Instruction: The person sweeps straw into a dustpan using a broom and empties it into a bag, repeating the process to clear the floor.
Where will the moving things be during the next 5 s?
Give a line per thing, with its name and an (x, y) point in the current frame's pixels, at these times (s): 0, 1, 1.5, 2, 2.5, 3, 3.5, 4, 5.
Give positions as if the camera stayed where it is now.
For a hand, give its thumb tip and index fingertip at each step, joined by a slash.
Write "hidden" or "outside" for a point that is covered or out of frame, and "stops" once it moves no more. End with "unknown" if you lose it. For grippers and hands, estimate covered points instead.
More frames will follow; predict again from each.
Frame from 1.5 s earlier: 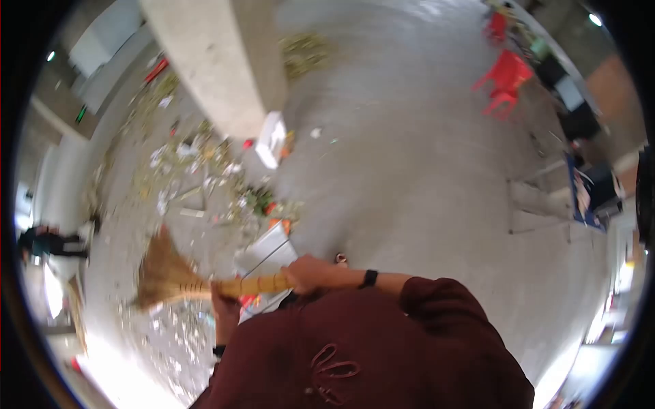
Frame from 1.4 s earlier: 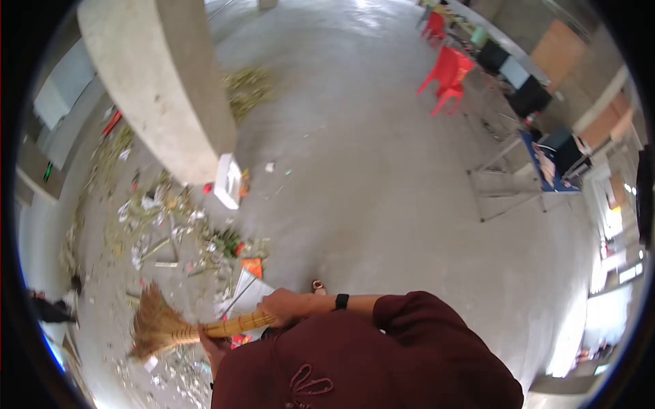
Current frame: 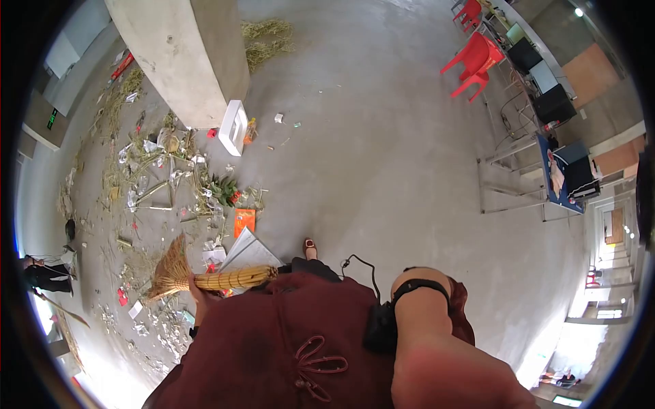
straw hand broom: (205, 281) (235, 211) (271, 137) (297, 72) (326, 27) (371, 25) (396, 42) (370, 14) outside
long-handled metal dustpan: (249, 256) (283, 192) (302, 128) (316, 73) (344, 43) (333, 38) (319, 38) (313, 24) (300, 8)
left hand: (190, 276)/(208, 270) (226, 201)/(235, 205) (266, 127)/(271, 134) (300, 68)/(305, 75) (326, 35)/(328, 45) (321, 31)/(309, 40) (306, 31)/(296, 39) (301, 22)/(296, 27) (293, 6)/(293, 7)

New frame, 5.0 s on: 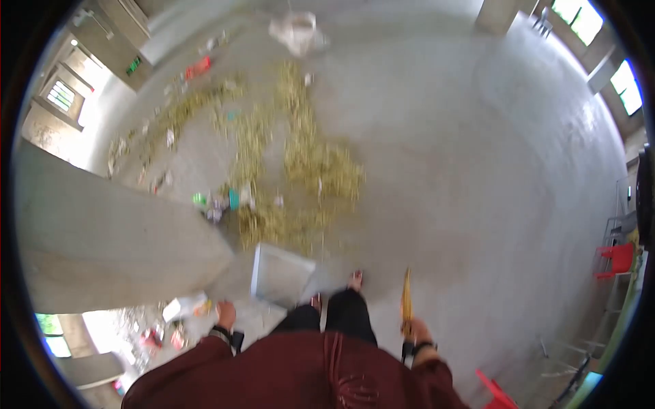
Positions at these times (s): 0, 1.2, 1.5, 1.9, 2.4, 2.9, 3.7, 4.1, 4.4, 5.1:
straw hand broom: (406, 302) (330, 174) (315, 150) (368, 216) (299, 181) (380, 268) (388, 278) (355, 248) (389, 265) (392, 245)
long-handled metal dustpan: (280, 275) (278, 252) (279, 247) (279, 245) (281, 246) (283, 249) (287, 255) (293, 255) (293, 256) (299, 257)
left hand: (230, 303)/(230, 304) (237, 286)/(237, 288) (239, 280)/(239, 282) (242, 278)/(242, 280) (243, 279)/(243, 281) (243, 280)/(243, 284) (240, 281)/(240, 286) (243, 275)/(243, 278) (240, 271)/(239, 275) (251, 271)/(249, 274)
right hand: (407, 319)/(405, 323) (316, 182)/(322, 181) (320, 167)/(322, 163) (361, 231)/(365, 228) (302, 208)/(307, 202) (370, 276)/(372, 279) (373, 297)/(379, 295) (335, 268)/(345, 264) (374, 306)/(387, 298) (370, 274)/(386, 267)

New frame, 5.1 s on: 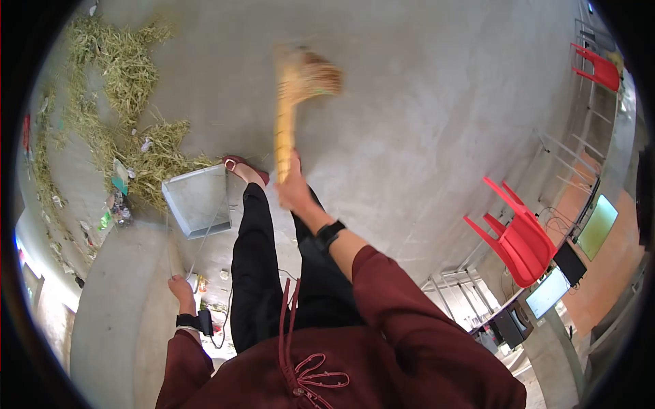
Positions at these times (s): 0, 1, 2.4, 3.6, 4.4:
straw hand broom: (287, 107) (184, 32) outside (81, 45) (78, 75)
long-handled metal dustpan: (199, 200) (167, 193) (132, 109) (96, 116) (96, 127)
left hand: (174, 275)/(177, 277) (162, 260)/(161, 262) (104, 211)/(109, 215) (87, 181)/(94, 186) (88, 179)/(96, 183)
right hand: (282, 180)/(300, 150) (195, 78)/(207, 47) outside (92, 47)/(93, 37) (89, 47)/(90, 49)

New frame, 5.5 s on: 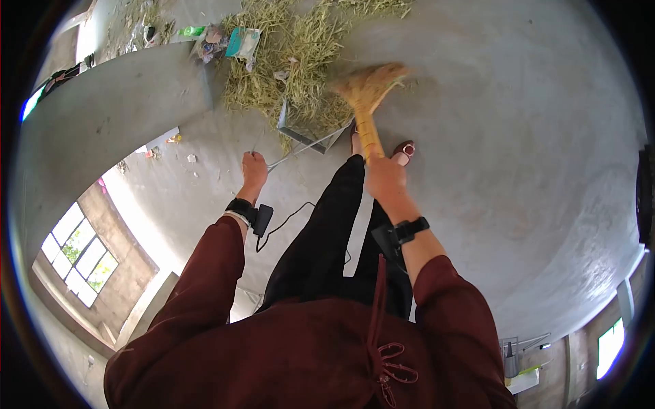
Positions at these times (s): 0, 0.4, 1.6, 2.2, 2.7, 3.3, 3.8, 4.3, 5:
straw hand broom: (365, 117) (413, 130) (414, 81) (522, 131) (406, 101) (381, 116) (501, 213) (484, 142) (534, 168)
long-handled metal dustpan: (312, 123) (320, 122) (316, 115) (316, 115) (326, 115) (327, 120) (332, 122) stops
left hand: (255, 151)/(254, 156) (255, 149)/(254, 154) (253, 151)/(253, 154) (253, 158)/(252, 160) (249, 150)/(248, 153) (248, 149)/(247, 152) (243, 150)/(244, 154) (246, 151)/(247, 155) (242, 157)/(242, 157)
right hand: (374, 173)/(376, 152) (429, 204)/(434, 173) (406, 143)/(418, 118) (504, 155)/(506, 153) (414, 183)/(429, 153) (364, 185)/(383, 155) (477, 222)/(484, 221) (460, 217)/(480, 200) (507, 183)/(512, 182)

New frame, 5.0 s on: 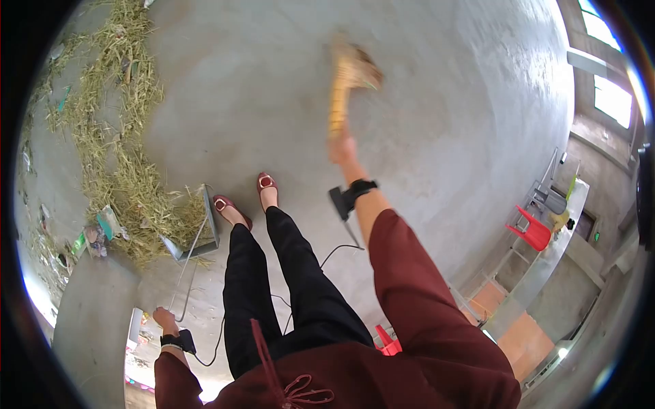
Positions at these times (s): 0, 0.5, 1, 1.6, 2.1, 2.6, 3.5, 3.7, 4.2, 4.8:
straw hand broom: (342, 90) (299, 61) (168, 63) (105, 22) (51, 110) (118, 15) (104, 136) (94, 187) (120, 227) (75, 235)
long-handled metal dustpan: (192, 225) (179, 226) (166, 225) (148, 228) (146, 226) (146, 227) (145, 238) (143, 243) (136, 258) (94, 259)
pile of dry straw: (152, 207) (152, 207) (152, 207) (152, 207) (152, 207) (152, 207) (152, 207) (152, 207) (152, 207) (132, 196)
left hand: (165, 309)/(165, 309) (157, 300)/(160, 302) (159, 304)/(163, 306) (152, 300)/(156, 302) (154, 302)/(158, 303) (157, 303)/(163, 304) (163, 302)/(169, 304) (160, 301)/(167, 303) (151, 301)/(157, 303) (123, 326)/(133, 326)
right hand: (329, 135)/(338, 126) (317, 135)/(327, 106) (171, 120)/(186, 92) (134, 50)/(136, 22) (74, 90)/(67, 86) (144, 30)/(146, 16) (145, 147)/(137, 120) (126, 180)/(117, 161) (146, 214)/(138, 212) (98, 206)/(89, 201)

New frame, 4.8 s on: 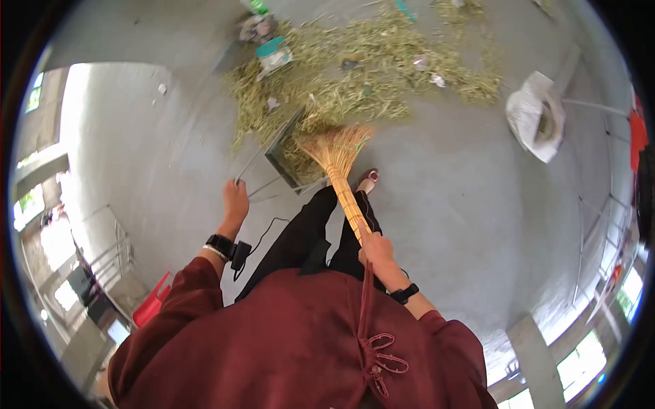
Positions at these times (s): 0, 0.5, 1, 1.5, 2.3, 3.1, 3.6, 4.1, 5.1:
straw hand broom: (340, 182) (350, 289) (453, 306) (505, 281) (559, 114) stops
long-handled metal dustpan: (300, 156) (313, 188) (411, 188) (492, 209) (611, 153) (612, 151) (616, 166) (621, 170) (637, 151)
pile of dry straw: (317, 133) (355, 141) (404, 130) (437, 145) (529, 102) (564, 125) (572, 143) (572, 142) (582, 126)
left hand: (242, 181)/(239, 185) (206, 210)/(207, 207) (276, 186)/(269, 184) (376, 185)/(358, 189) unknown
right hand: (367, 247)/(365, 222) (359, 340)/(369, 316) (418, 355)/(441, 334) (468, 318)/(483, 297) (514, 225)/(521, 205) (570, 163)/(569, 153) (575, 165)/(578, 163) (574, 167)/(574, 169) (557, 176)/(553, 176)

